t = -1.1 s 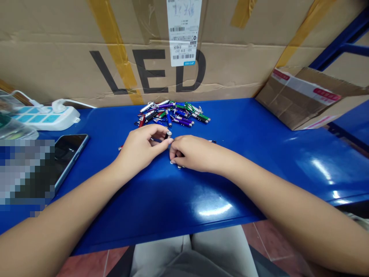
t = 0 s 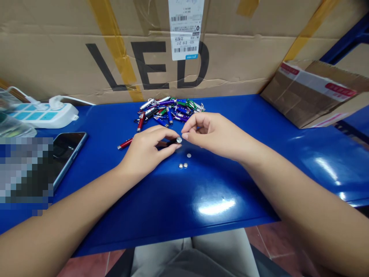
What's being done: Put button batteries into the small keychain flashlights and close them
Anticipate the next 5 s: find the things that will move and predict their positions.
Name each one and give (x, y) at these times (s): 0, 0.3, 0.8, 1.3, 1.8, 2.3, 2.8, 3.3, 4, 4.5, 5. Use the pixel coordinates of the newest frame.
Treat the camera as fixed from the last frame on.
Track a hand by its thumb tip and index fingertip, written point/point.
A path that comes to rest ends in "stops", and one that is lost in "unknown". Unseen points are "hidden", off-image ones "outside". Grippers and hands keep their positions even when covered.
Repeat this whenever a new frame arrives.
silver button battery: (186, 165) (186, 165) (185, 157) (182, 150) (180, 134) (176, 138) hidden hidden hidden hidden hidden
silver button battery: (180, 165) (180, 165) (180, 165) (180, 165) (180, 165) (180, 165) (180, 165) (180, 165) (180, 165) (181, 153) (175, 134)
left hand: (179, 145)/(179, 141) (174, 142)/(175, 138) (174, 141)/(175, 138) (174, 142)/(175, 139) (176, 143)/(177, 139) (176, 142)/(177, 138) (174, 142)/(177, 139) (174, 143)/(178, 140) (174, 141)/(175, 136) stops
right hand: (184, 137)/(184, 137) (189, 160)/(186, 156) (192, 158)/(187, 161) (185, 151)/(180, 151) (184, 137)/(184, 130) (181, 141)/(182, 132) (182, 141)/(177, 140) (181, 142)/(179, 142) (183, 167)/(183, 166) (184, 150)/(179, 154) (182, 133)/(177, 140)

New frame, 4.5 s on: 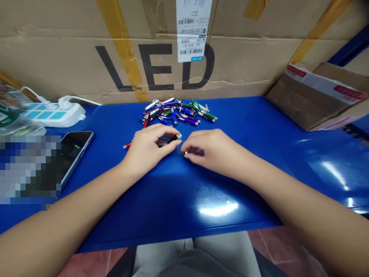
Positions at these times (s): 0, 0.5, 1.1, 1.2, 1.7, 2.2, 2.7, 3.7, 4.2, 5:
black flashlight body: (174, 137) (175, 138) (174, 137) (174, 136) (170, 132) (172, 135) (174, 138) (174, 142) (174, 142) (177, 144)
silver button battery: (186, 153) (181, 134) (178, 135) (178, 133) (174, 129) (177, 132) hidden hidden hidden hidden
flashlight end cap with keychain: hidden hidden (213, 141) (206, 140) (180, 139) (191, 130) (184, 133) (184, 139) (183, 140) (184, 144)
left hand: (178, 141)/(180, 137) (184, 143)/(182, 138) (182, 142)/(180, 137) (181, 140)/(178, 135) (178, 136)/(174, 130) (182, 139)/(177, 135) (183, 142)/(182, 139) (183, 145)/(185, 140) (181, 144)/(185, 140) (183, 140)/(172, 152)
right hand: (190, 151)/(184, 154) (188, 133)/(183, 140) (193, 131)/(186, 133) (199, 127)/(194, 127) (181, 140)/(179, 138) (192, 134)/(184, 129) (181, 136)/(185, 131) (187, 139)/(186, 143) (185, 141)/(187, 146) (183, 145)/(189, 150)

